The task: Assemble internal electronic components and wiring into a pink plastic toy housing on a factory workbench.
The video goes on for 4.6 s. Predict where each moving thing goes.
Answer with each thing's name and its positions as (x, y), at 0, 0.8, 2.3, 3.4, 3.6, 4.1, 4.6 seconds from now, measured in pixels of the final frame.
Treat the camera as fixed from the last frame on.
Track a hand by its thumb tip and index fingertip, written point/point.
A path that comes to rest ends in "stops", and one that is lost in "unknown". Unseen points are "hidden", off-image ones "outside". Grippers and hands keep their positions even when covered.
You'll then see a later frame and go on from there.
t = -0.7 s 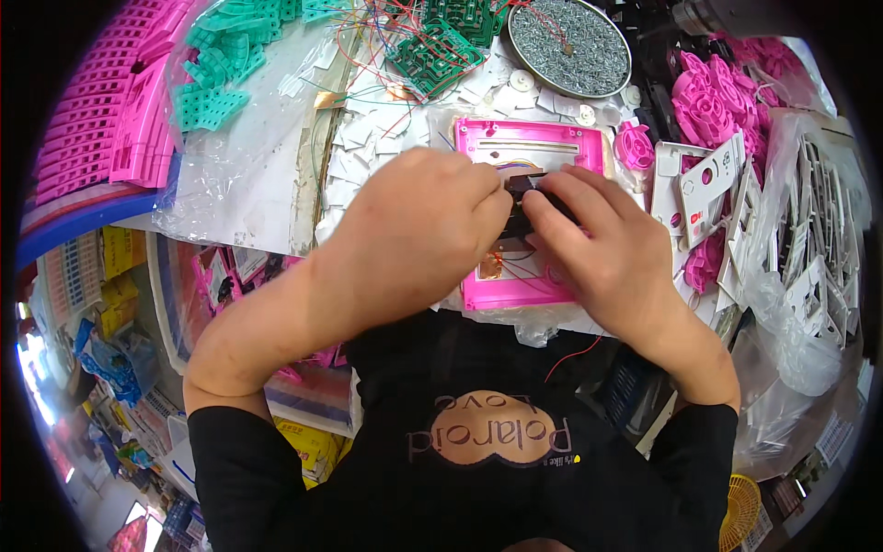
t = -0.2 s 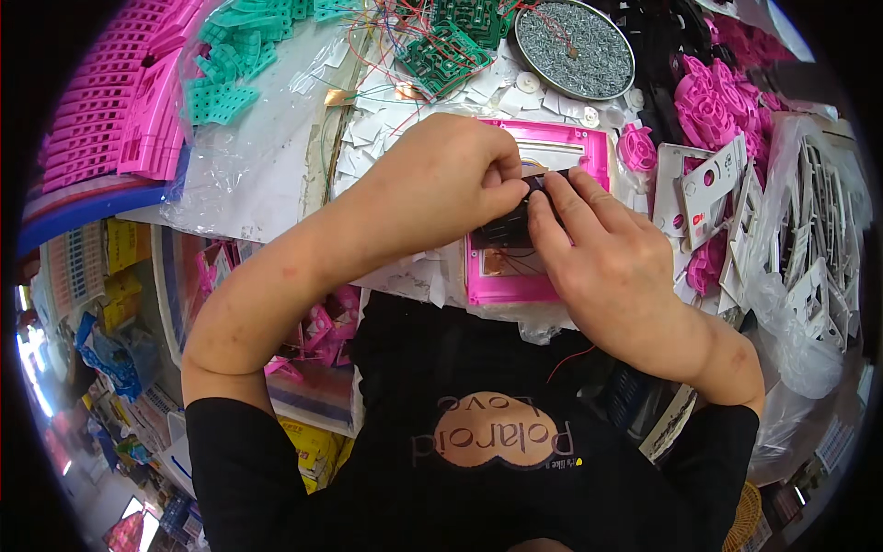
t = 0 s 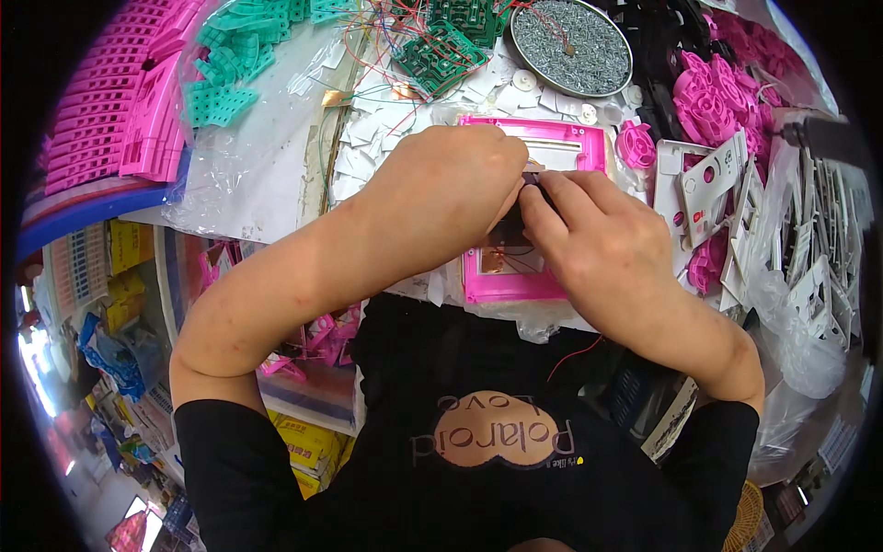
black plastic module: (516, 215) (536, 203) (542, 194) (531, 205) (532, 204) (549, 184) (543, 189)
dark electric screwdriver: (833, 139) (833, 139) (787, 300) (724, 237) (722, 214) (809, 91) (809, 91)
left hand: (510, 186)/(499, 175) (524, 176)/(508, 163) (551, 233)/(547, 221) (522, 234)/(520, 186) (523, 235)/(521, 192) (529, 229)/(500, 152) (503, 217)/(507, 173)
right hand: (548, 235)/(544, 199) (563, 231)/(565, 165) (743, 364)/(780, 249) (544, 199)/(591, 151) (521, 201)/(570, 147) (585, 219)/(574, 156) (577, 207)/(573, 155)

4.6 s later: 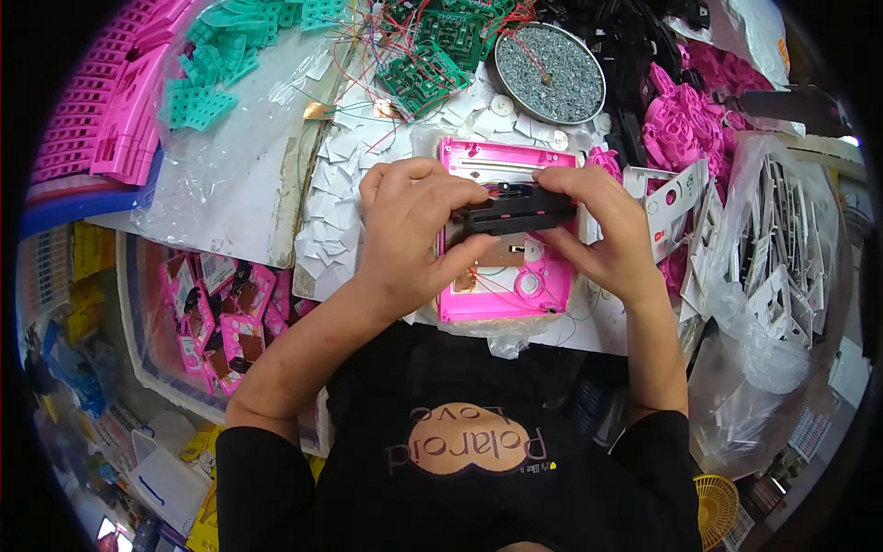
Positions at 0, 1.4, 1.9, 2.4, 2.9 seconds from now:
black plastic module: (515, 211) (506, 220) (512, 223) (520, 217) (516, 180)
dark electric screwdriver: (789, 106) (741, 109) (710, 216) (742, 186) (792, 83)
left hand: (474, 237)/(482, 196) (477, 251)/(469, 223) (494, 263)/(470, 230) (495, 257)/(481, 213) (482, 239)/(450, 163)
right hand: (545, 228)/(546, 180) (779, 65)/(755, 19) (677, 258)/(672, 147) (689, 209)/(761, 86) (542, 207)/(536, 158)

